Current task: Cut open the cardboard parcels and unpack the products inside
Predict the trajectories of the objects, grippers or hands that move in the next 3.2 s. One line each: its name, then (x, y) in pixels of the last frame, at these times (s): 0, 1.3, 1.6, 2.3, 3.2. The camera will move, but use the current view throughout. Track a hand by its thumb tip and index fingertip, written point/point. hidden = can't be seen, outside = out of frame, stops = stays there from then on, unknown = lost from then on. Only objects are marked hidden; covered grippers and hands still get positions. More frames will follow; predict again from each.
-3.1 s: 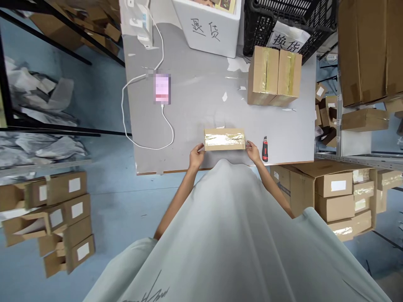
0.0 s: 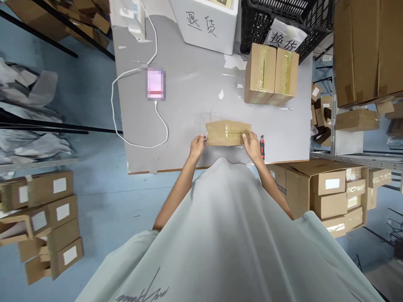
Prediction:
small taped cardboard parcel: (227, 133) (232, 136) (235, 139) (217, 142) (222, 139)
left hand: (206, 131)/(210, 136) (210, 136)/(211, 141) (219, 136)/(219, 138) (196, 141)/(199, 143) (208, 141)/(207, 138)
right hand: (243, 134)/(243, 130) (245, 135)/(244, 129) (249, 137)/(251, 130) (231, 143)/(229, 138) (236, 141)/(232, 137)

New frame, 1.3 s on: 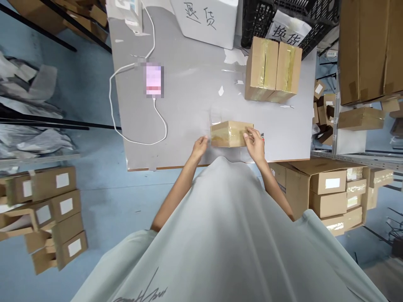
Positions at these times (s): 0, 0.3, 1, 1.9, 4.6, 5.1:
small taped cardboard parcel: (230, 134) (234, 138) (217, 140) (221, 136) stops
pair of taped cardboard boxes: (273, 70) (273, 70) (273, 70) (273, 70) (273, 70) (286, 75)
left hand: (208, 133)/(210, 139) (218, 134)/(218, 135) (195, 139)/(198, 141) (206, 139)/(205, 136) unknown
right hand: (245, 133)/(243, 127) (248, 135)/(250, 128) (231, 141)/(229, 136) (235, 140)/(231, 135) (282, 91)/(294, 96) (296, 89)/(295, 92)

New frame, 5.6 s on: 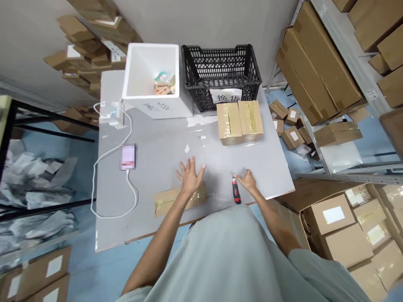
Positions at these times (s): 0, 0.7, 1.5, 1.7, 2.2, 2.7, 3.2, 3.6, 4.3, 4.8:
small taped cardboard parcel: (176, 200) (176, 200) (180, 198) (180, 199) (181, 197) (184, 198) (181, 199) (183, 196) (205, 193) (205, 192)
red and black utility knife: (236, 190) (220, 177) (164, 208) (165, 208) (160, 209) (204, 195) (218, 188) (208, 194) (218, 187) (188, 210)
left hand: (204, 165)/(193, 156) (170, 211)/(165, 190) (169, 212)/(169, 190) (168, 213)/(169, 190) (170, 211)/(169, 189) (170, 209)/(168, 190) (166, 210)/(161, 192) (167, 209)/(163, 192) (186, 197)/(188, 192) (187, 197)/(191, 190)

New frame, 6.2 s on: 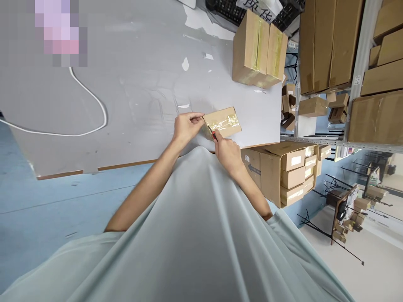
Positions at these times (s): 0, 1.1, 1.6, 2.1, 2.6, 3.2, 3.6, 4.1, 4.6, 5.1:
red and black utility knife: (213, 134) (212, 136) (220, 133) (238, 125) (236, 125) (240, 129) (240, 128) (240, 126) (241, 127) (244, 133)
left hand: (202, 121)/(205, 116) (202, 121)/(205, 120) (203, 121)/(204, 118) (205, 132)/(203, 120) (202, 129)/(197, 118) (236, 134)/(236, 122) (235, 136)/(236, 122) (239, 138)/(238, 122) (239, 138)/(239, 124) (239, 139)/(241, 127)
right hand: (216, 141)/(215, 131) (218, 143)/(214, 139) (224, 141)/(224, 131) (234, 126)/(234, 126) (234, 126)/(233, 125) (241, 131)/(238, 123) (241, 130)/(239, 122) (239, 129)/(240, 122) (241, 132)/(242, 127) (245, 137)/(243, 133)

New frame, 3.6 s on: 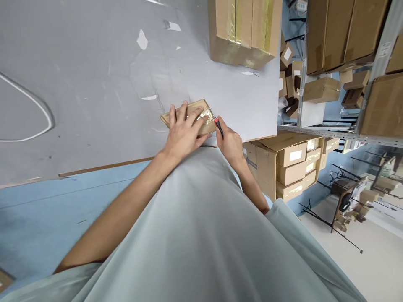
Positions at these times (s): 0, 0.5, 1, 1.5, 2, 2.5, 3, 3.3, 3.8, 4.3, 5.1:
small taped cardboard parcel: (192, 120) (191, 121) (194, 121) (197, 125) (197, 124) (197, 123) (197, 123) (198, 122) (199, 124) (197, 123) (196, 124)
red and black utility knife: (218, 125) (218, 123) (218, 124) (223, 132) (222, 132) (224, 135) (221, 132) (225, 138) (231, 126) (220, 115) (221, 118)
right hand: (217, 129)/(218, 117) (215, 127)/(219, 117) (217, 131)/(221, 124) (223, 137)/(223, 131) (224, 137)/(225, 129) (224, 140)/(224, 131) (224, 140)/(223, 131) (222, 137)/(219, 132) (223, 130)/(224, 129) (218, 123)/(218, 127) (218, 126)/(216, 127)

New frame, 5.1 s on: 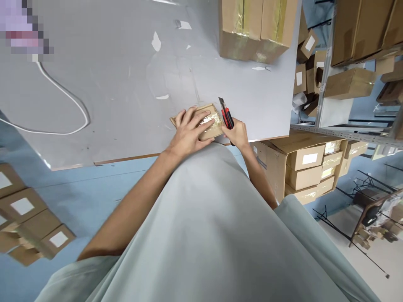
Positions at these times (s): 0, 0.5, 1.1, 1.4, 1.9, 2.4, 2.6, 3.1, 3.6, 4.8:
small taped cardboard parcel: (200, 122) (201, 121) (202, 121) (204, 121) (170, 131) (173, 122) (170, 122) (169, 120) (171, 121) (181, 117)
red and black utility knife: (227, 117) (234, 113) (230, 118) (237, 120) (217, 126) (203, 111) (178, 117) (160, 125) (179, 122) (207, 112)
left hand: (216, 139)/(216, 122) (215, 139)/(219, 123) (216, 139)/(220, 123) (216, 139)/(220, 122) (156, 152)/(159, 133) (150, 131)/(151, 122) (151, 131)/(146, 114) (151, 131)/(149, 114) (151, 128)/(149, 114) (170, 126)/(169, 117)
right hand: (222, 125)/(221, 126) (227, 120)/(227, 123) (227, 125)/(228, 127) (228, 122)/(229, 126) (207, 121)/(212, 125) (195, 112)/(201, 105) (175, 122)/(174, 112) (159, 129)/(158, 123) (184, 125)/(187, 125) (194, 118)/(204, 121)

